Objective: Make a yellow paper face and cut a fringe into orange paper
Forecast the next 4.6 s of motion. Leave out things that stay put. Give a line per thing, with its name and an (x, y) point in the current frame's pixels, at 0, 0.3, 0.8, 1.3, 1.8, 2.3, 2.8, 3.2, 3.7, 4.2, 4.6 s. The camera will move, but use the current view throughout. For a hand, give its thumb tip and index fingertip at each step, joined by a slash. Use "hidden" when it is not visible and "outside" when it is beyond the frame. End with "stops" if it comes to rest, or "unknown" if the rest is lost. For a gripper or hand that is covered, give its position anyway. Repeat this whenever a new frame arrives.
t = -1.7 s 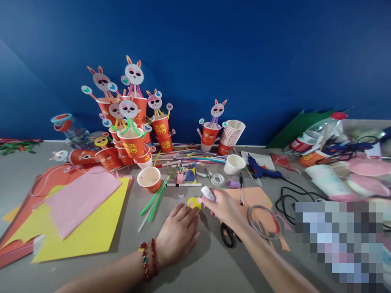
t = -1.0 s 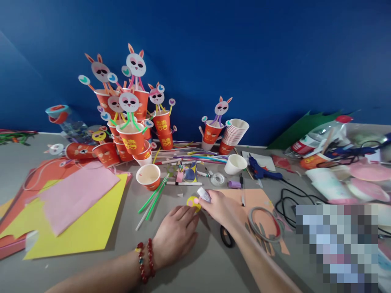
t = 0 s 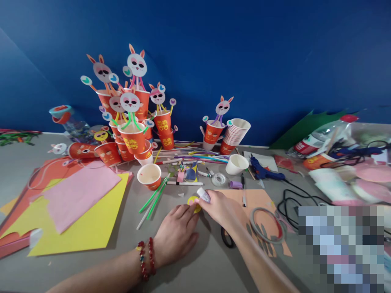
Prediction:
white glue stick: (203, 195) (203, 195) (203, 195) (203, 195) (204, 195) (205, 194) (217, 189) (222, 187) (233, 184) (254, 186) (312, 196)
left hand: (197, 234)/(200, 215) (198, 235)/(201, 214) (198, 236)/(201, 215) (198, 236)/(200, 215) (199, 238)/(201, 213) (197, 236)/(201, 215) (202, 237)/(203, 201) (203, 251)/(210, 208) (202, 256)/(212, 214) (201, 242)/(209, 211) (196, 185)/(198, 185)
right hand: (200, 198)/(205, 204) (200, 198)/(205, 204) (200, 198)/(205, 203) (199, 199)/(205, 204) (199, 199)/(205, 202) (200, 198)/(204, 201) (211, 191)/(215, 196) (215, 188)/(217, 193) (226, 185)/(227, 191) (249, 183)/(244, 187) (309, 186)/(292, 192)

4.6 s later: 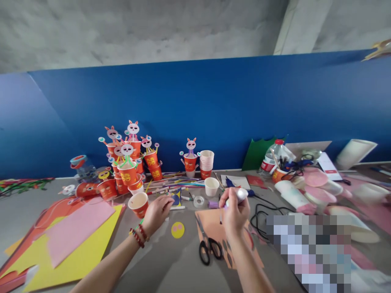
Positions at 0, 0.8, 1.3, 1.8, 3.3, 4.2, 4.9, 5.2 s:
white glue stick: (239, 196) (218, 196) (196, 207) (195, 212) (196, 187) stops
purple glue stick cap: (213, 205) (197, 191) (188, 195) (190, 202) (196, 180) stops
left hand: (172, 204)/(176, 205) (201, 195)/(204, 187) (187, 194)/(190, 188) (188, 204)/(190, 195) (178, 212)/(181, 210) (168, 254)/(177, 243) (167, 253)/(174, 247) (168, 252)/(173, 249)
right hand: (231, 188)/(228, 195) (208, 193)/(211, 200) (192, 210)/(193, 203) (189, 214)/(190, 205) (225, 187)/(225, 185) (205, 216)/(205, 221) (184, 204)/(182, 205) (180, 208)/(180, 208)

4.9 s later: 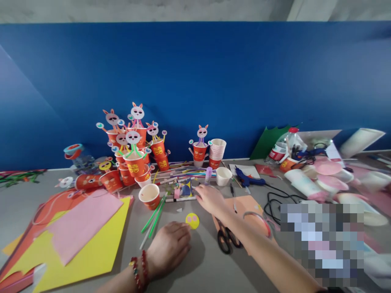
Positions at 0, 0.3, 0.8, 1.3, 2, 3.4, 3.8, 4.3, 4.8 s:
white acrylic marker: (185, 199) (184, 198) (194, 206) (213, 228) (210, 215) (209, 221) (211, 223) (219, 237) (213, 241)
clear marker cap: (169, 200) (169, 200) (179, 215) (186, 245) (189, 243) (189, 244) (188, 242) (184, 233) (185, 237)
left hand: (188, 245)/(194, 239) (188, 245)/(192, 241) (179, 220)/(180, 212) (184, 240)/(180, 256) (192, 243)/(191, 241) (193, 243)/(191, 243) (192, 243)/(192, 240) (187, 234)/(191, 232) (190, 240)/(193, 236)
right hand: (198, 195)/(196, 196) (193, 199)/(193, 200) (201, 201)/(201, 202) (202, 213)/(209, 225) (196, 212)/(198, 213) (193, 214)/(194, 215) (195, 214)/(195, 215) (202, 229)/(201, 232) (198, 232)/(198, 236)

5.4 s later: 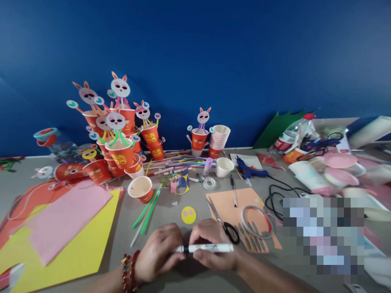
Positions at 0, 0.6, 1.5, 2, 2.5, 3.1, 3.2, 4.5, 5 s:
white acrylic marker: (209, 248) (213, 264) (223, 215) (204, 214) stops
clear marker cap: (180, 249) (181, 256) (180, 237) (183, 238) hidden hidden hidden hidden hidden
left hand: (184, 258)/(183, 253) (186, 267)/(186, 260) (186, 242)/(185, 241) stops
right hand: (194, 256)/(192, 250) (192, 259)/(186, 258) (204, 207)/(203, 216) (193, 212)/(196, 217) stops

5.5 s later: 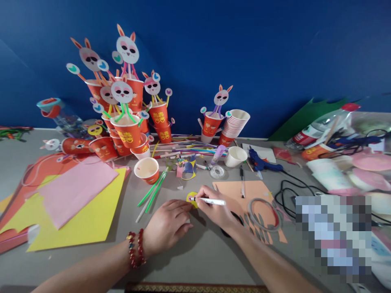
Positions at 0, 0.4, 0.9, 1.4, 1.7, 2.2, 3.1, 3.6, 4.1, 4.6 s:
white acrylic marker: (209, 200) (210, 201) (211, 200) (217, 197) stops
right hand: (199, 198)/(200, 203) (201, 198)/(202, 203) (201, 197)/(203, 202) (205, 195)/(207, 201) stops

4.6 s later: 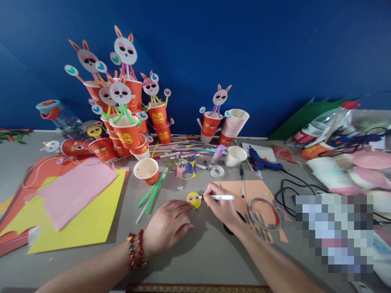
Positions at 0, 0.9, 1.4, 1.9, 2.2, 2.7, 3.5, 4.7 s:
white acrylic marker: (217, 197) (216, 198) (217, 197) (217, 197) (215, 198) (217, 197) (210, 201) (210, 200)
right hand: (206, 195)/(209, 200) (206, 195)/(208, 201) (207, 194)/(209, 200) (207, 194)/(209, 200) (206, 196)/(207, 201) (207, 194)/(209, 200) (198, 196)/(201, 203) (198, 196)/(202, 202)

